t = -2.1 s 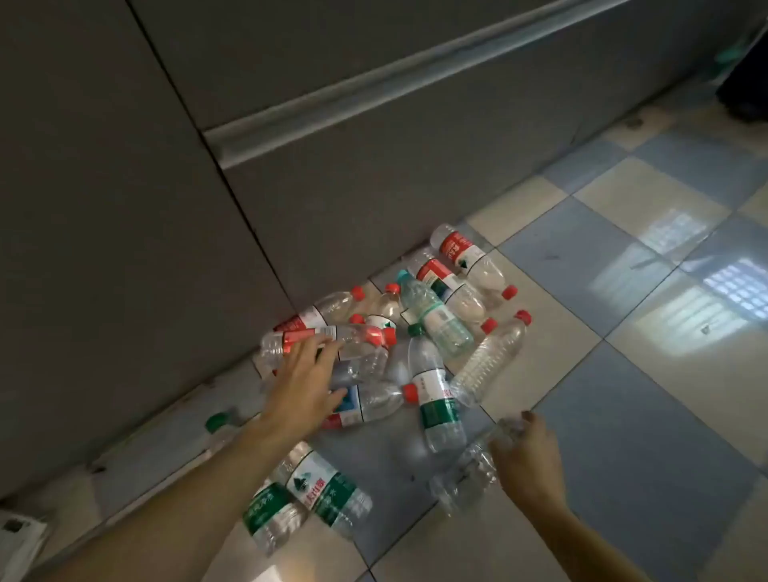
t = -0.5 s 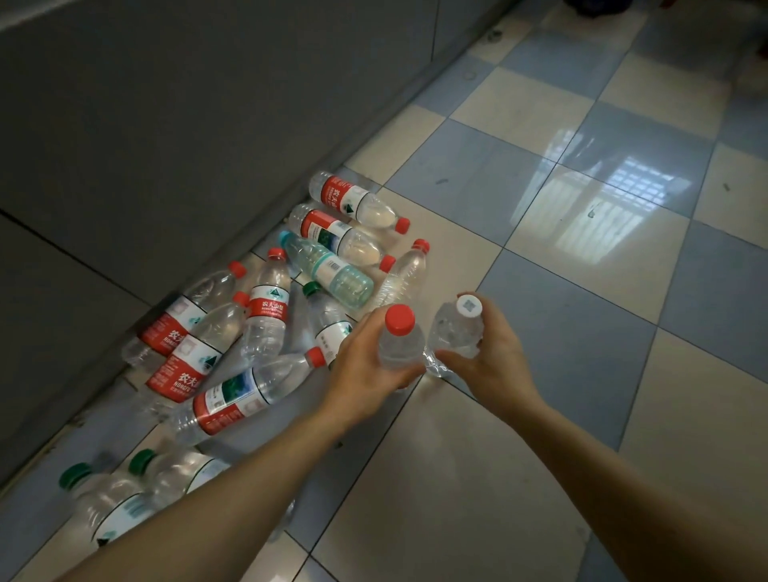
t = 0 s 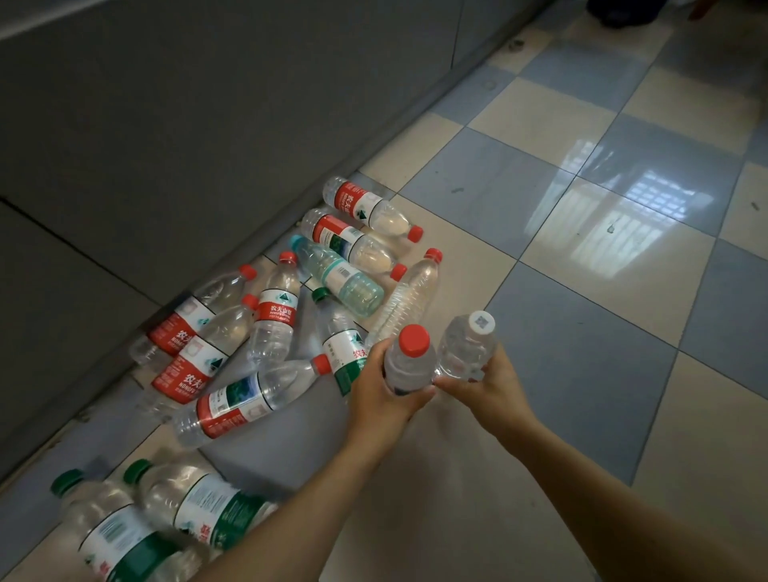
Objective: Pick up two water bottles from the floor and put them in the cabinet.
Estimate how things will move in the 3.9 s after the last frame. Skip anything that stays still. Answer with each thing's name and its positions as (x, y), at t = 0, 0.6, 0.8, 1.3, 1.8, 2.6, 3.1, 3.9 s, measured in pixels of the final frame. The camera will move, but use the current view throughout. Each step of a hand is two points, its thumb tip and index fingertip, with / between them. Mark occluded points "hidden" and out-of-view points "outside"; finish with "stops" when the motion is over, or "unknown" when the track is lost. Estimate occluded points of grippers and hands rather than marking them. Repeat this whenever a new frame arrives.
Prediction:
red-capped water bottle with red picture label: (409, 362) (346, 326) hidden hidden hidden hidden hidden hidden
clear white-capped bottle: (464, 349) (523, 344) (541, 81) hidden hidden hidden hidden hidden
left hand: (441, 385)/(408, 336) (415, 364)/(359, 309) unknown
right hand: (432, 379)/(459, 332) (476, 393)/(507, 327) (389, 168)/(481, 73) unknown

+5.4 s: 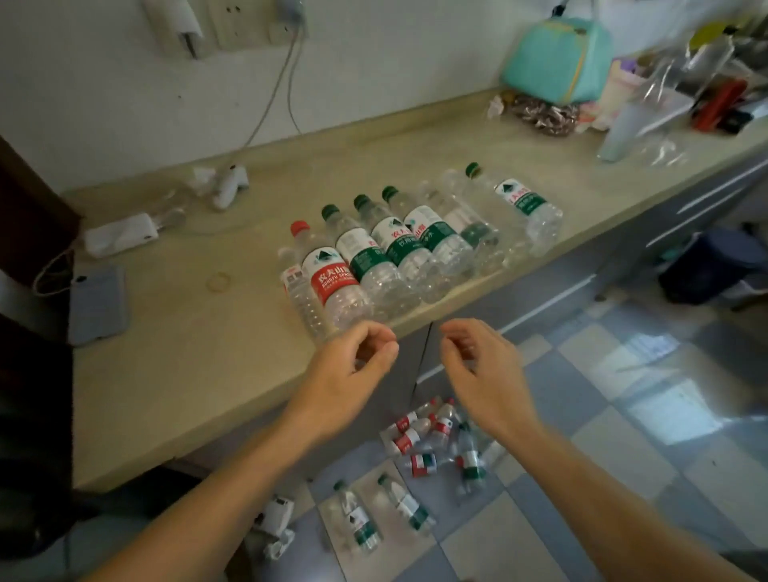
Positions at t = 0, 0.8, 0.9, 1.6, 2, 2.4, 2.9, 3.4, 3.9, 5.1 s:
green-capped water bottle with green label: (356, 517) (356, 517) (356, 517) (359, 523) (366, 498) (376, 477) (373, 486) (373, 475) (383, 451) hidden
green-capped water bottle with green label: (406, 504) (406, 504) (406, 504) (405, 505) (403, 490) (411, 491) (412, 495) (410, 480) (432, 452) hidden
left hand: (395, 346)/(397, 342) (367, 485)/(359, 485) (361, 490)/(351, 490) (361, 501)/(340, 500) (375, 495)/(364, 478) (386, 486)/(376, 466) (385, 498)/(372, 474) (385, 484)/(374, 469) (399, 467)/(385, 448) unknown
right hand: (444, 342)/(437, 331) (406, 483)/(409, 473) (398, 488)/(402, 479) (386, 504)/(396, 482) (393, 499)/(404, 475) (400, 498)/(411, 479) (399, 508)/(417, 482) (397, 492)/(407, 473) (415, 467)/(426, 446) unknown

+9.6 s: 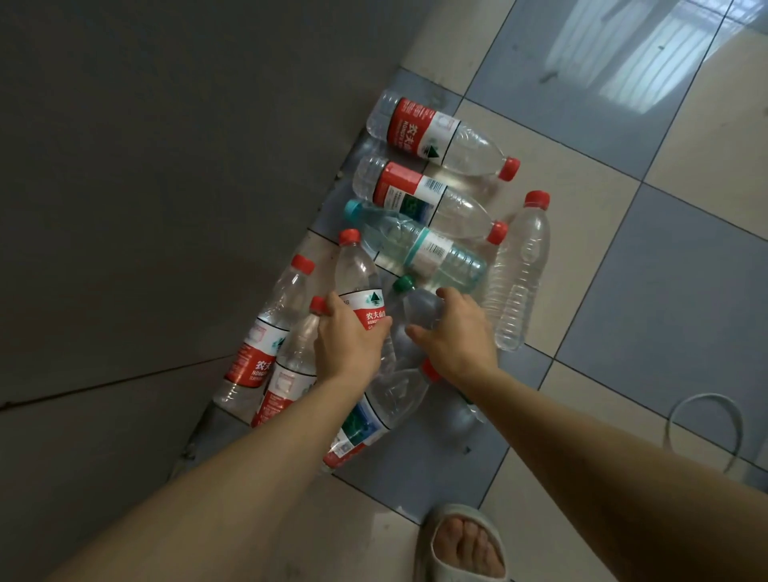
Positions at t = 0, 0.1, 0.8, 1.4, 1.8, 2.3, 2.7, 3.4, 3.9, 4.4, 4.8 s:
red-capped water bottle with red label: (362, 302) (363, 302) (378, 281) (361, 302) (365, 305) (269, 266) hidden hidden hidden hidden hidden
green-capped water bottle with green label: (432, 330) (432, 332) (463, 303) (442, 312) (444, 309) (628, 252) hidden hidden hidden hidden hidden
left hand: (391, 314)/(346, 299) (389, 316)/(352, 301) (411, 310)/(370, 269) (388, 333)/(359, 273) (396, 336)/(379, 287) (399, 342)/(318, 254) unknown
right hand: (408, 326)/(438, 295) (409, 326)/(436, 292) (441, 312)/(477, 269) (408, 340)/(444, 268) (411, 347)/(435, 284) (480, 341)/(554, 195) unknown

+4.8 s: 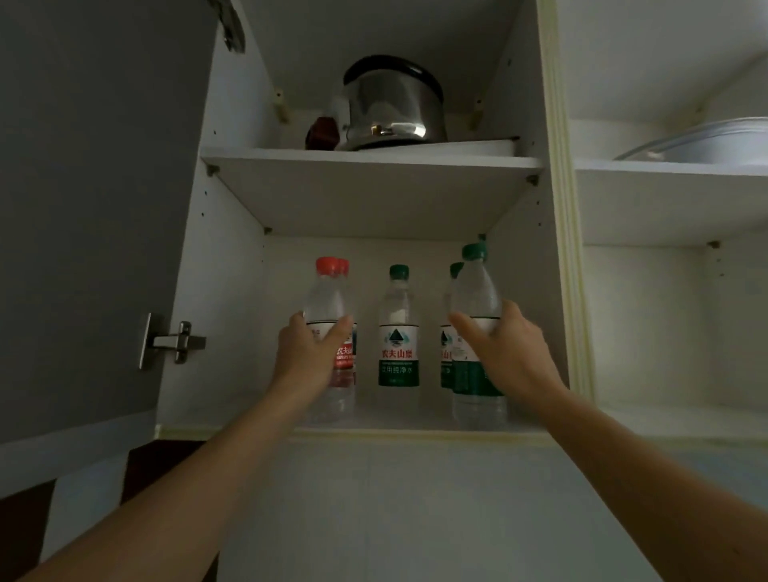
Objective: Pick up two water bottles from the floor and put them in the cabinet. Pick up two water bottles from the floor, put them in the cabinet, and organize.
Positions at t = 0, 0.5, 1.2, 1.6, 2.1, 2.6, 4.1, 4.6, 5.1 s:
red-capped water bottle with red label: (329, 338) (338, 341) (353, 342) (363, 360) stops
green-capped water bottle with green label: (478, 338) (469, 339) (459, 339) (456, 326) stops
left hand: (348, 313)/(323, 316) (358, 376)/(345, 354) (350, 354)/(333, 341) (437, 489)/(446, 508) unknown
right hand: (451, 312)/(485, 313) (446, 366)/(470, 342) (451, 379)/(466, 364) outside/(552, 560) unknown

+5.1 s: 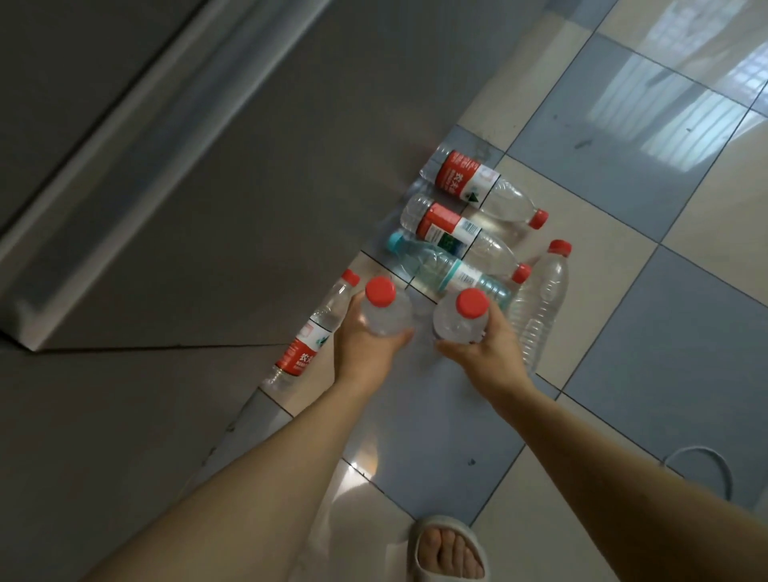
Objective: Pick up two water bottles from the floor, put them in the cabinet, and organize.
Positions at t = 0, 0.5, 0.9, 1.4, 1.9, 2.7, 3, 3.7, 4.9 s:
red-capped water bottle with red picture label: (385, 310) (392, 286) hidden hidden hidden hidden hidden hidden hidden
red-capped water bottle with red picture label: (462, 318) (541, 289) hidden hidden hidden hidden hidden hidden hidden
left hand: (415, 329)/(385, 300) (459, 320)/(403, 278) unknown
right hand: (436, 346)/(456, 299) (484, 330)/(532, 247) unknown

